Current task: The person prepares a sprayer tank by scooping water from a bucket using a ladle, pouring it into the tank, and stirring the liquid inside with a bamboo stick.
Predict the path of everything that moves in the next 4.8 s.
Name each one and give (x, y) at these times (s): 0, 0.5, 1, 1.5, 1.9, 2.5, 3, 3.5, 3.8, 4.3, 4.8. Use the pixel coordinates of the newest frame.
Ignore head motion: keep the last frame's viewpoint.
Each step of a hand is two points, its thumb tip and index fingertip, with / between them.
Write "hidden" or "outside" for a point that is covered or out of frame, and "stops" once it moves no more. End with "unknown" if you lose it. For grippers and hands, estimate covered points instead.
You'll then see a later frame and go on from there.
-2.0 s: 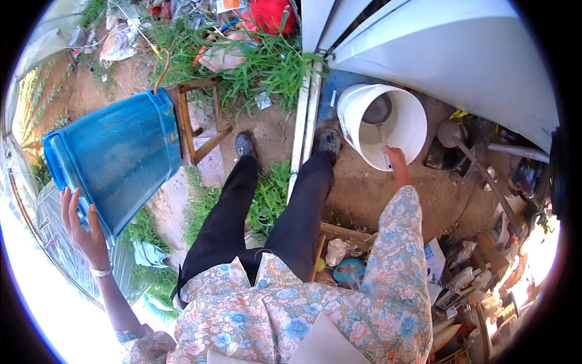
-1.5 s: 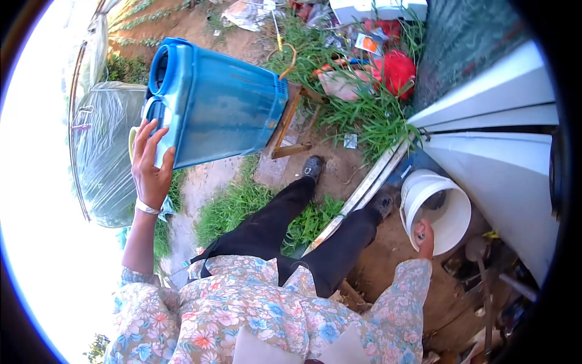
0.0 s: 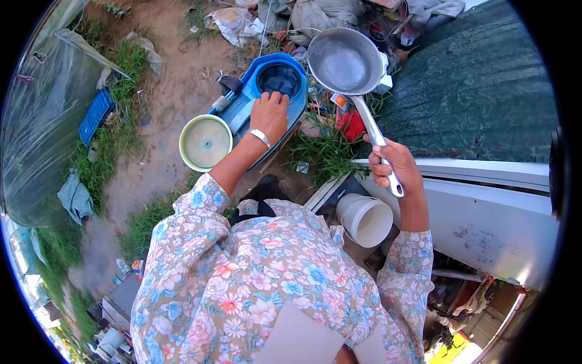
long-handled metal ladle: (347, 73) (323, 64) (324, 56) (327, 55) (327, 62) (321, 63) (323, 55) (325, 60) (332, 58) (311, 57) (375, 130)
left hand: (284, 116)/(286, 98) (284, 112)/(284, 99) (287, 72)/(289, 73) (291, 70)/(291, 71) (286, 91)/(284, 87) (277, 95)/(278, 89) (307, 132)/(281, 107) (309, 129)/(293, 106) (316, 113)/(314, 108) (277, 72)/(282, 80) (284, 81)/(278, 74)
right hand: (378, 149)/(369, 138) (359, 130)/(360, 130) (357, 127)/(361, 126) (357, 127)/(357, 122) (357, 137)/(356, 131) (354, 146)/(356, 124) (354, 146)/(358, 123) (354, 148)/(357, 125) (356, 144)/(357, 122) (347, 158)/(358, 130) (371, 211)/(378, 193)

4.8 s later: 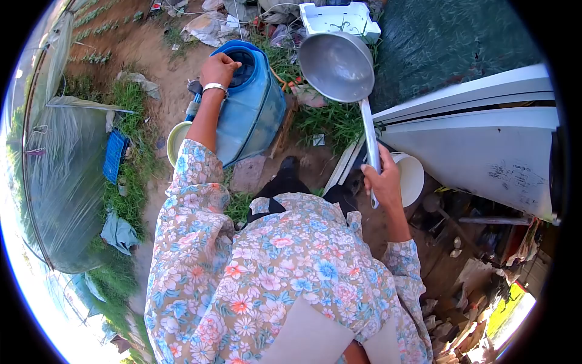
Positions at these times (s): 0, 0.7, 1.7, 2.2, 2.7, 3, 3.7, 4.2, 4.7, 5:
long-handled metal ladle: (343, 76) (400, 180) (410, 189) (404, 161) (285, 48) (244, 45) (241, 31) (235, 31) stops
left hand: (238, 65)/(232, 61) (236, 76)/(231, 71) (226, 98)/(225, 95) (226, 68)/(230, 64) (228, 61)/(234, 59) (231, 62)/(233, 57) (230, 59)/(230, 57) (228, 60)/(230, 58) (226, 61)/(227, 58) (238, 81)/(236, 74)
right hand: (366, 167)/(373, 145) (393, 196)/(392, 199) (408, 218)/(406, 218) (412, 222)/(407, 211) (349, 123)/(338, 113) (302, 97)/(300, 93) (293, 87)/(295, 81) (290, 95)/(291, 87) (300, 106)/(304, 77) (305, 114)/(308, 81)

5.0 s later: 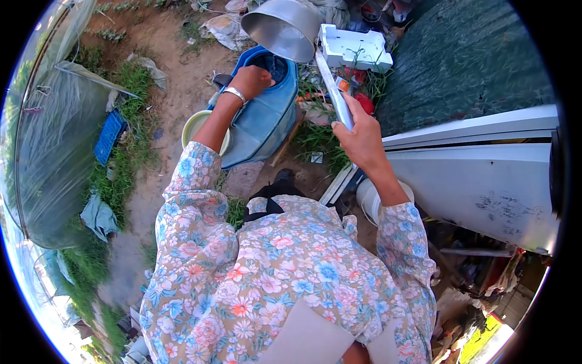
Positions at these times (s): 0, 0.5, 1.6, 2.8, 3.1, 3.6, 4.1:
long-handled metal ladle: (291, 35) (357, 60) (413, 192) (391, 194) (400, 204) (418, 193) (371, 84)
left hand: (270, 83)/(268, 76) (267, 88)/(266, 81) (271, 85)/(266, 86) (253, 77)/(243, 71) (269, 83)/(259, 77) (296, 89)/(279, 82) (292, 91)/(278, 85)
right hand: (339, 125)/(346, 96) (369, 144)/(376, 125) (395, 233)/(397, 229) (385, 210)/(385, 211) (393, 234)/(392, 231) (410, 241)/(409, 232) (403, 163)/(392, 148)

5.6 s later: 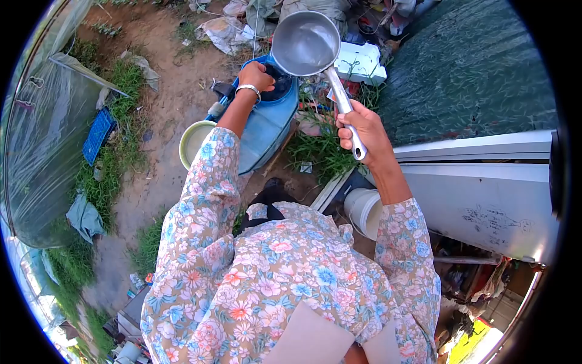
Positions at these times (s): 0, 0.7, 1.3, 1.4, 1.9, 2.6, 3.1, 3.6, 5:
long-handled metal ladle: (311, 52) (308, 49) (296, 51) (298, 55) (396, 155) (377, 222) (371, 211) hidden hidden
left hand: (271, 81)/(265, 72) (275, 86)/(267, 76) (291, 98)/(284, 93) (292, 100)/(284, 93) (289, 99)/(283, 89) (292, 92)/(278, 85) (193, 174)/(189, 166) (133, 301)/(134, 299) (168, 318)/(168, 316)
right hand: (343, 116)/(340, 109) (339, 123)/(336, 108) (339, 142)/(342, 111) (339, 144)/(343, 116) (384, 212)/(386, 202) (373, 234)/(374, 232) (375, 223)/(375, 224) (239, 217)/(239, 218) (117, 230)/(118, 229)

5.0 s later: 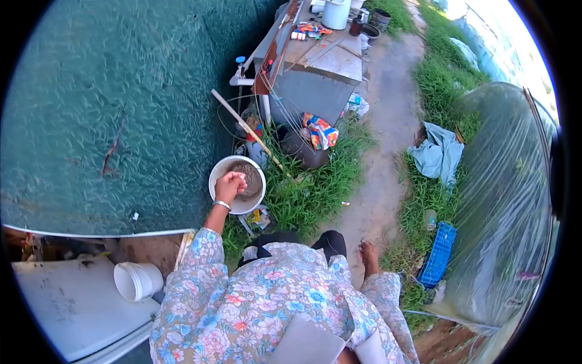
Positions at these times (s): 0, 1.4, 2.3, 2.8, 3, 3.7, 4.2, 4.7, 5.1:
left hand: (242, 176)/(243, 177) (248, 264)/(247, 263) (303, 273)/(306, 274) (320, 281)/(322, 281) (317, 278)/(317, 279) (348, 279)/(346, 280) (349, 298)/(345, 300) (342, 333)/(342, 333) (337, 333)/(345, 335)
right hand: (362, 241)/(361, 242) (325, 200)/(327, 203) (225, 129)/(228, 124) (220, 106)/(220, 102) (218, 103)/(225, 101) (235, 102)/(231, 96) (221, 95)/(221, 93) (275, 158)/(271, 158) (356, 191)/(354, 193)

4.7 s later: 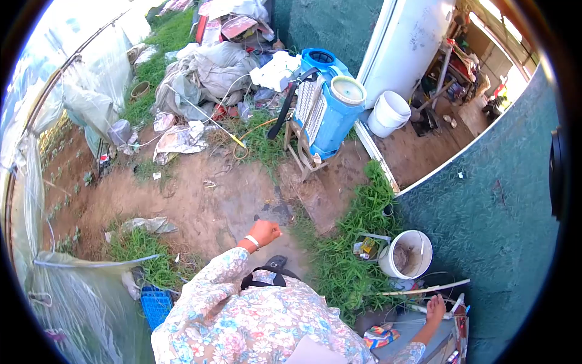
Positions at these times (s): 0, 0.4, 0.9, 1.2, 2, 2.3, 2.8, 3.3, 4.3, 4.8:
left hand: (281, 233)/(277, 232) (285, 229)/(272, 231) (369, 267)/(357, 266) (370, 296)/(371, 300) (379, 303)/(377, 304) (386, 307)/(383, 308) (378, 304)/(378, 307) (371, 271)/(375, 272) (367, 236)/(364, 238) (367, 237)/(369, 238)
right hand: (441, 297)/(439, 294) (367, 338)/(364, 336) outside outside outside (265, 345)/(265, 343) (253, 347)/(252, 346) outside (353, 338)/(348, 336) (352, 336)/(346, 335)

